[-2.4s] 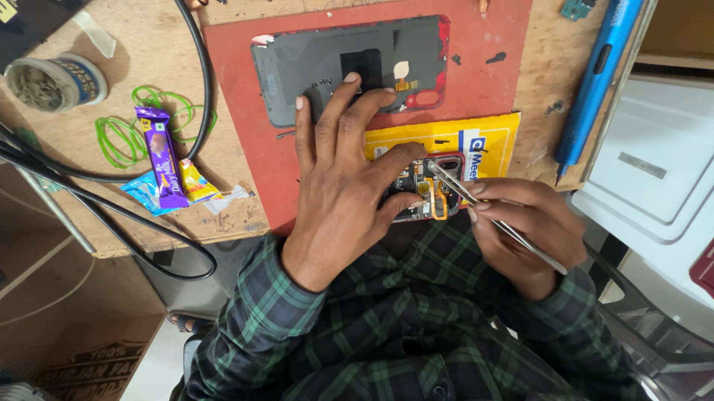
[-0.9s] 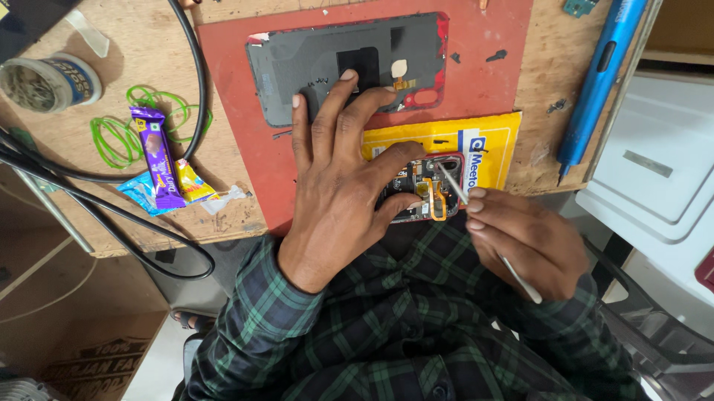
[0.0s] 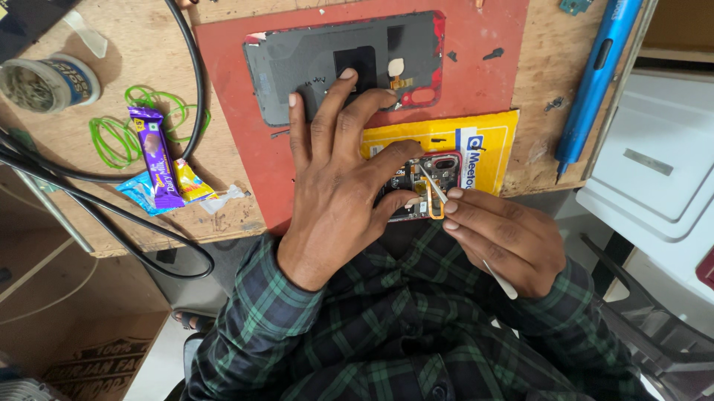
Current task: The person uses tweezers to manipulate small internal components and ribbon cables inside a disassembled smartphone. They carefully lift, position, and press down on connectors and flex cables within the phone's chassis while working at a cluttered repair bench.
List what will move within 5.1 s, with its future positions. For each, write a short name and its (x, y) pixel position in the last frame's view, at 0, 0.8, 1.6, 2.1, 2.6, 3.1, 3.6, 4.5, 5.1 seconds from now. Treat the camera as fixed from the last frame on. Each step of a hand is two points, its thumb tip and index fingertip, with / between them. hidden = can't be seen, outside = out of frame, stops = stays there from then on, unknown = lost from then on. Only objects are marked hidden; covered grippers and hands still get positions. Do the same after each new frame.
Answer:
metal tweezers: (466, 232) (467, 227) (526, 179) (523, 179) (525, 172) (523, 171) (523, 170) (485, 221) (480, 226)
right hand: (446, 221)/(451, 218) (448, 218)/(454, 217) (507, 171)/(516, 172) (503, 166)/(508, 172) (507, 166)/(514, 168) (509, 166)/(518, 165) (505, 167)/(516, 164) (455, 200)/(467, 202) (461, 206)/(469, 211)

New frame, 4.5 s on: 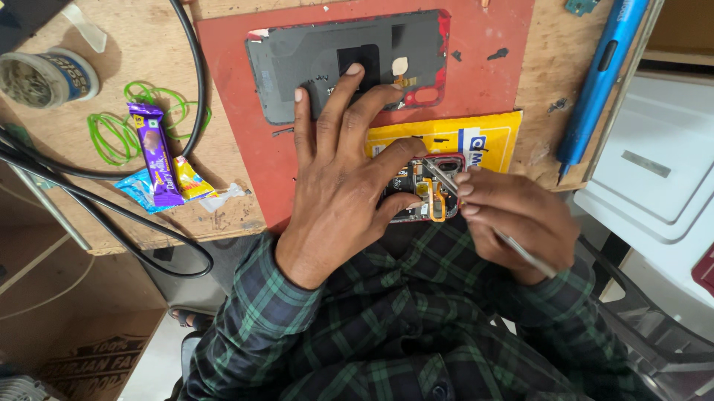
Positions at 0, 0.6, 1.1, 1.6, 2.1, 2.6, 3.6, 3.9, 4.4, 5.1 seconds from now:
metal tweezers: (489, 221) (483, 226) (531, 198) (513, 200) (526, 179) (506, 177) (475, 151) (449, 161) (446, 144) (493, 126)
opened red smartphone with exposed internals: (405, 187) (402, 186) (401, 185) (400, 184) (398, 183) (397, 183) (395, 183) stops
left hand: (416, 206)/(420, 157) (415, 207)/(415, 155) (413, 208)/(414, 154) (412, 207)/(414, 153) (411, 204)/(414, 146) (411, 204)/(404, 142) (411, 203)/(401, 140) (412, 203)/(398, 140) (411, 200)/(397, 138) (409, 197)/(393, 130)
right hand: (459, 199)/(471, 202) (465, 205)/(473, 210) (500, 176)/(517, 173) (485, 187)/(495, 172) (485, 175)/(491, 140) (465, 172)/(473, 142) (465, 149)/(465, 133) (457, 149)/(426, 137) (441, 142)/(441, 130) (443, 134)/(442, 120)

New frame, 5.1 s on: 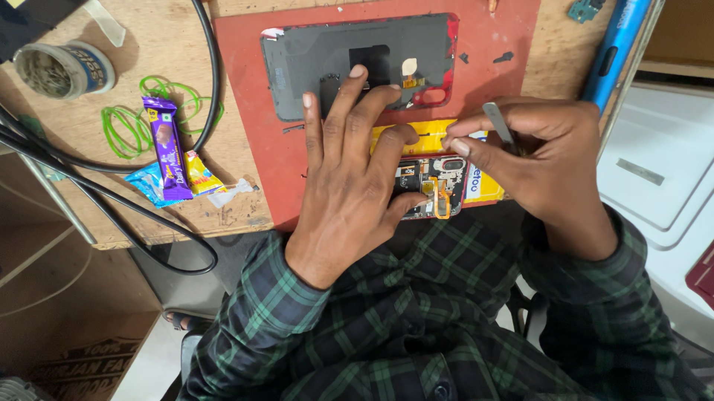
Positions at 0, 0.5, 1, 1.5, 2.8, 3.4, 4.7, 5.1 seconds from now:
metal tweezers: (507, 136) (487, 136) (478, 140) (476, 147) (469, 141) (472, 142) (481, 139) (472, 144)
opened red smartphone with exposed internals: (406, 187) (401, 186) (396, 188) stops
left hand: (422, 205)/(408, 138) (410, 211)/(383, 135) (412, 207)/(381, 150) (411, 208)/(379, 153) (408, 209)/(377, 152) stops
right hand: (457, 143)/(457, 129) (459, 144)/(462, 133) (448, 148)/(452, 135) (446, 154)/(442, 140) (451, 156)/(459, 141) (451, 155)/(460, 142) (457, 160)/(459, 142) (449, 153)/(460, 143)

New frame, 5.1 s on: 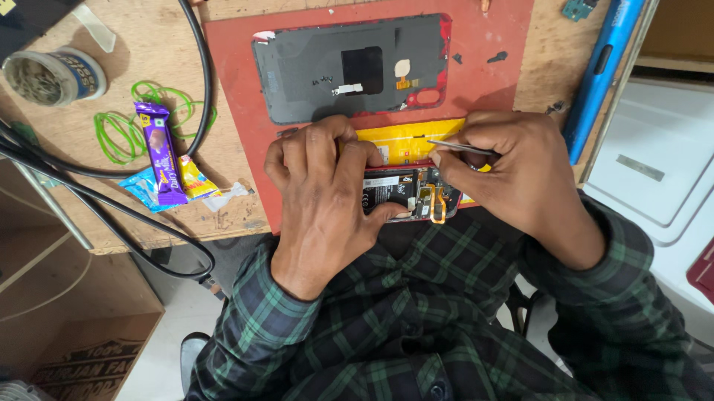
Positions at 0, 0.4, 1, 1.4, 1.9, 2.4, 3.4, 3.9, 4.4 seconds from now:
metal tweezers: (464, 148) (473, 146) (482, 154) (484, 155) (481, 155) (489, 145) (503, 186) (498, 183) (495, 194)
left hand: (402, 216)/(374, 158) (401, 216)/(374, 158) (402, 212)/(372, 158) (402, 212)/(373, 161) (401, 214)/(373, 161) (399, 213)/(371, 171) (393, 192)/(388, 166) (398, 191)/(417, 173) (398, 191)/(418, 174)
right hand: (441, 157)/(452, 147) (451, 163)/(461, 148) (447, 163)/(460, 161) (450, 170)/(449, 154) (449, 171)/(449, 159) (455, 156)/(458, 153) (455, 178)/(460, 157) (460, 177)/(461, 152) (459, 180)/(453, 159)

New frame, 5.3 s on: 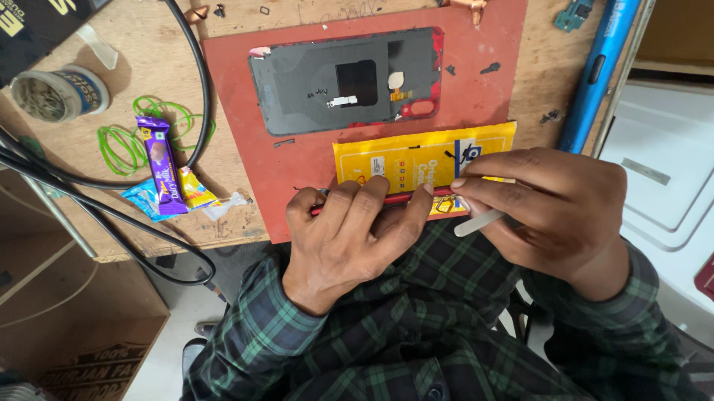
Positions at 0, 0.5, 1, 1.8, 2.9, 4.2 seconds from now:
metal tweezers: (493, 216) (498, 204) (494, 167) (517, 166) (502, 159) (522, 152)
opened red smartphone with exposed internals: (390, 199) (390, 198) (400, 198) (398, 204) (414, 205) (413, 201)
left hand: (399, 203)/(426, 185) (392, 210)/(423, 181) (406, 224)/(408, 138) (404, 231)/(398, 165) (429, 235)/(423, 163) (430, 230)/(427, 165)
right hand: (461, 198)/(463, 179) (457, 199)/(465, 170) (463, 172)/(470, 140) (499, 162)/(492, 143) (492, 156)/(485, 143) (505, 152)/(502, 130)

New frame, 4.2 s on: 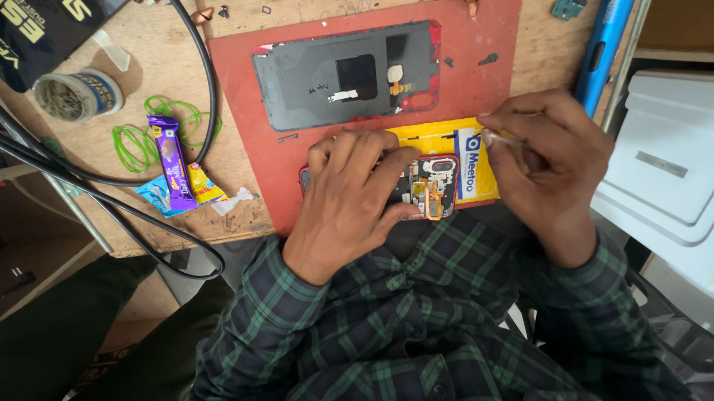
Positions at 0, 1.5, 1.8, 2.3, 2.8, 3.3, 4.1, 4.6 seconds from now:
metal tweezers: (508, 140) (505, 254) (505, 260) (465, 153) (535, 137) (505, 144) (516, 171) (486, 187)
left hand: (416, 219)/(412, 154) (410, 222)/(408, 157) (408, 222)/(406, 158) (412, 221)/(407, 157) (411, 221)/(406, 156) (407, 216)/(403, 151) (402, 214)/(394, 153) (406, 217)/(403, 152)
right hand: (491, 141)/(487, 119) (484, 216)/(477, 203) (481, 218)/(480, 209) (463, 154)/(458, 136) (515, 131)/(514, 115) (486, 146)/(487, 125) (494, 165)/(501, 151) (469, 180)/(473, 165)

